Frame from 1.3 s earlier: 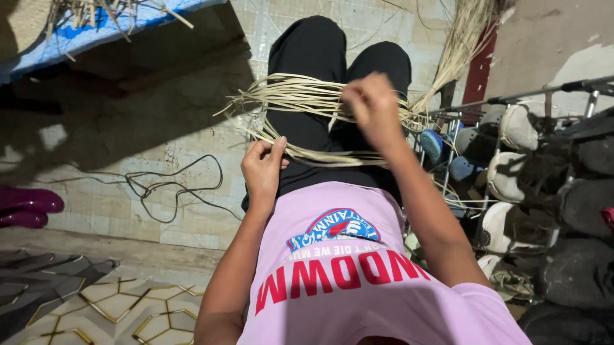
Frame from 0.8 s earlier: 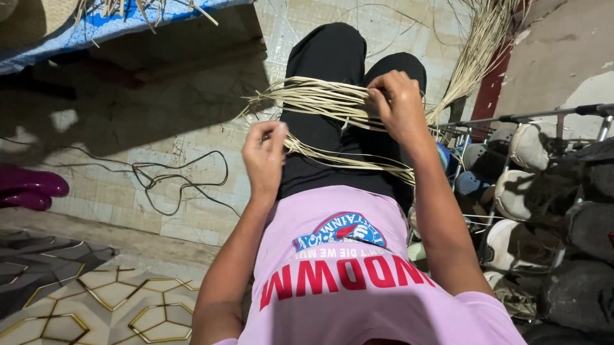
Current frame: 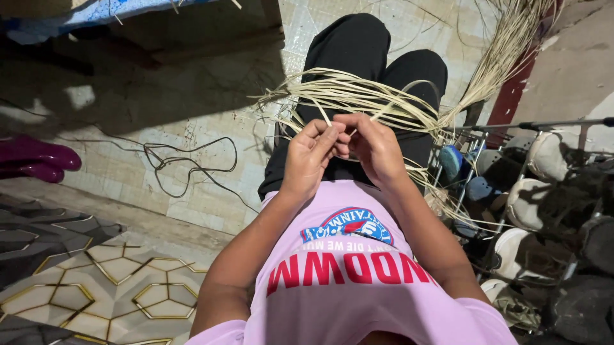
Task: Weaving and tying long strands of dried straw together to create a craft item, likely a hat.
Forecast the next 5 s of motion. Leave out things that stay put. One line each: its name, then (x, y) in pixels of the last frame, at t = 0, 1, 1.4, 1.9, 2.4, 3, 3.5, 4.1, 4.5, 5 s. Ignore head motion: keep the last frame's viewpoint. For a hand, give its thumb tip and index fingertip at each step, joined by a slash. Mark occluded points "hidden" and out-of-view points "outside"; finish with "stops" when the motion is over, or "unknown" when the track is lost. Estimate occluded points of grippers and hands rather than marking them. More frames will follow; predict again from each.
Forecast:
single long straw strand: (389, 105) (207, 137) (232, 95) (182, 69) (326, 134) (351, 119) (341, 130) (322, 142) (338, 161) (384, 95)
left hand: (333, 129)/(340, 129) outside (123, 168)/(137, 169) (118, 148)/(105, 109) (175, 128)/(155, 108) (345, 130)/(337, 130) (287, 158)/(280, 158) (237, 186)/(234, 184) (100, 240)/(108, 245) (167, 132)/(164, 126)
right hand: (360, 118)/(337, 118) (351, 100)/(344, 101) (382, 91)/(376, 85) (398, 74)/(392, 65) (394, 85)/(386, 80) (362, 103)/(349, 102) (401, 98)/(392, 95) (424, 93)/(417, 92) (555, 86)/(561, 76) (605, 84)/(596, 74)

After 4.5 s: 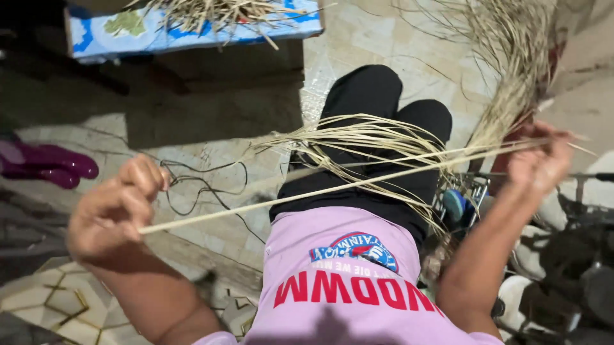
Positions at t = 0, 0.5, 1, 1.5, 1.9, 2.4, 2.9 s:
single long straw strand: (353, 184) (399, 129) (404, 132) (412, 136) (412, 127) (429, 124) (283, 108)
left hand: (136, 227)/(140, 233) (205, 140)/(202, 134) (365, 162)/(392, 160) (373, 164)/(392, 155) (373, 155)/(388, 141) (390, 152)/(403, 144) (207, 76)/(204, 54)
right hand: (560, 138)/(566, 129) (608, 141)/(600, 131) (383, 159)/(383, 154) (384, 165)/(390, 160) (381, 153)/(386, 153) (392, 160)/(393, 157) (408, 149)/(407, 143)

